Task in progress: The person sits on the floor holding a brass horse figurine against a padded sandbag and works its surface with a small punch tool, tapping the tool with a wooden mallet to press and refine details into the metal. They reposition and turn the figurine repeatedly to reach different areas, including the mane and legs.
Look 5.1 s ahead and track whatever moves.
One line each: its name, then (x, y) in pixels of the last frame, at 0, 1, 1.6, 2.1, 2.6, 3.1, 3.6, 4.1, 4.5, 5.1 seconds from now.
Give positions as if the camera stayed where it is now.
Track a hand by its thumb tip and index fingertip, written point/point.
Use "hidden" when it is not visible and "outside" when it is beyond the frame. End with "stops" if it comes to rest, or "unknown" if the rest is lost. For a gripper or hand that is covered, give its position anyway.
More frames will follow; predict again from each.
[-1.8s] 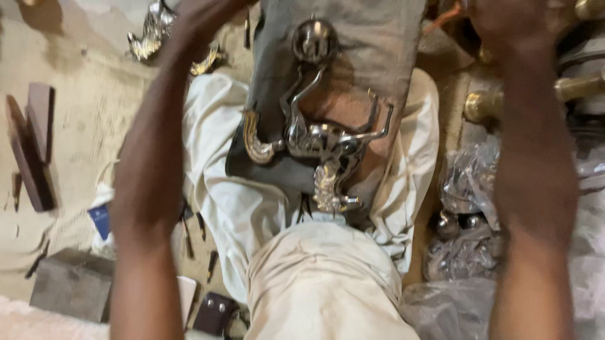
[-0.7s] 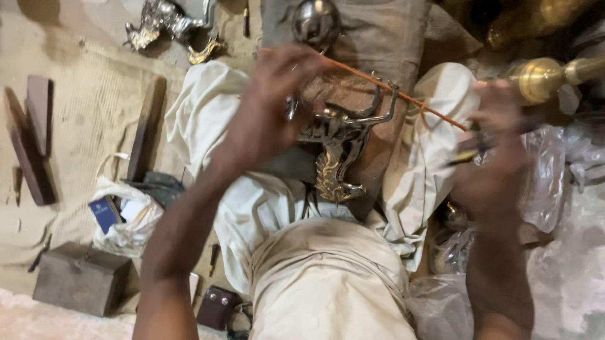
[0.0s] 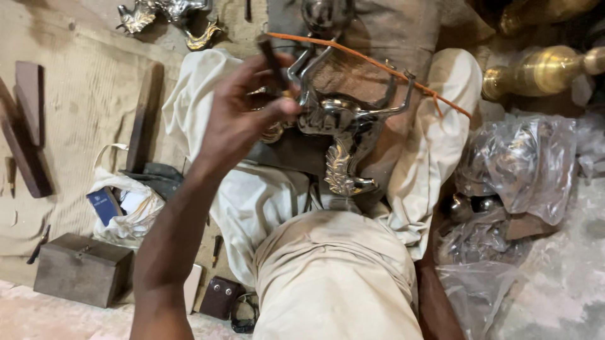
wooden mallet stick: hidden (513, 179) (427, 74) (379, 100) (379, 108) (428, 95) (429, 99) (432, 160) (422, 184) (434, 167)
dark steel punch: (274, 66) (386, 133) (338, 111) (336, 110) (334, 110) (333, 110) (338, 108) (383, 128) (387, 147) (383, 139)
left hand: (292, 107)/(286, 65) (360, 140)/(398, 125) (338, 127)/(343, 98) (318, 134)/(313, 114) (321, 129)/(303, 118) (330, 127)/(330, 103) (332, 125)/(338, 101) (340, 125)/(383, 117) (345, 129)/(391, 131) (336, 133)/(381, 126)
right hand: (405, 203)/(409, 198) (440, 197)/(467, 192) (473, 123)/(479, 81) (457, 118)/(460, 75) (456, 126)/(461, 80) (477, 136)/(490, 94) (468, 147)/(463, 109) (419, 197)/(448, 174) (407, 207)/(431, 197) (427, 189)/(461, 170)

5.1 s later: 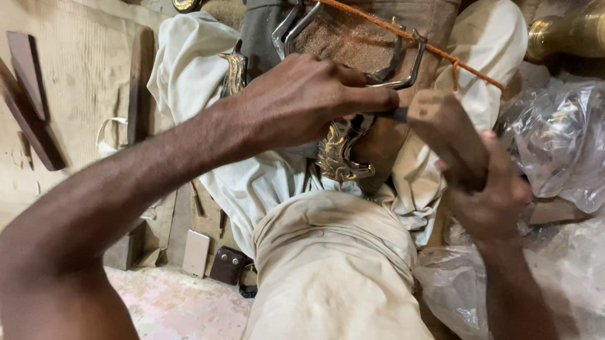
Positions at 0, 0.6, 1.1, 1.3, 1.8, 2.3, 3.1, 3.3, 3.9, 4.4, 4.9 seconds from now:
wooden mallet stick: (454, 142) (437, 92) (390, 63) (364, 69) (370, 110) (370, 126) (432, 77) (450, 78) (454, 134) (474, 159) (486, 158)
dark steel punch: (391, 113) hidden hidden hidden hidden hidden hidden hidden (382, 104) (398, 122) (244, 173)
left hand: (338, 105)/(390, 97) (317, 98)/(352, 81) (314, 102)/(305, 83) (315, 105)/(300, 88) (313, 122)/(303, 109) (338, 129)/(310, 98) (331, 98)/(329, 77) (319, 108)/(335, 65) (325, 112)/(381, 84) (348, 109)/(407, 105) (257, 141)/(253, 105)
right hand: (443, 166)/(485, 146) (484, 130)/(505, 77) (464, 78)/(445, 14) (455, 75)/(406, 8) (459, 117)/(401, 39) (497, 125)/(458, 60) (510, 121)/(507, 35) (521, 125)/(537, 55) (462, 164)/(503, 140) (434, 175)/(471, 165) (443, 169)/(482, 157)

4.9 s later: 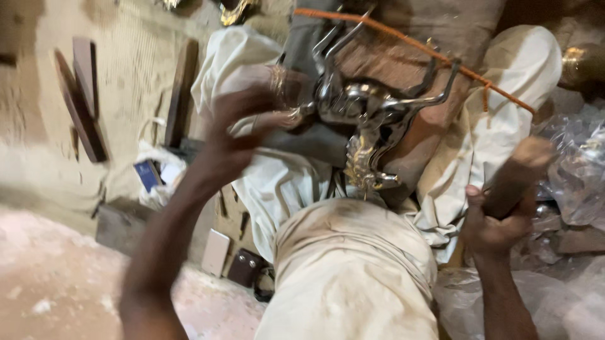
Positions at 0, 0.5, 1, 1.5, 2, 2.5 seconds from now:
wooden mallet stick: (515, 179) (569, 140) (558, 133) (581, 146) (539, 156) (504, 165)
dark steel punch: (273, 178) (204, 195) (211, 194) (223, 191) stops
slim brown punch: (222, 203) (222, 203) (220, 183) (380, 50) (434, 72) (449, 101)
left hand: (290, 147)/(292, 114) (228, 190)/(219, 193) (226, 187)/(220, 186) (375, 57)/(386, 56) (386, 113)/(439, 66) (391, 120)/(437, 106)
right hand: (470, 188)/(512, 179) (496, 172)/(539, 162) (485, 177)/(521, 169) (492, 188)/(519, 185) (476, 193)/(506, 188) (461, 199)/(490, 192)

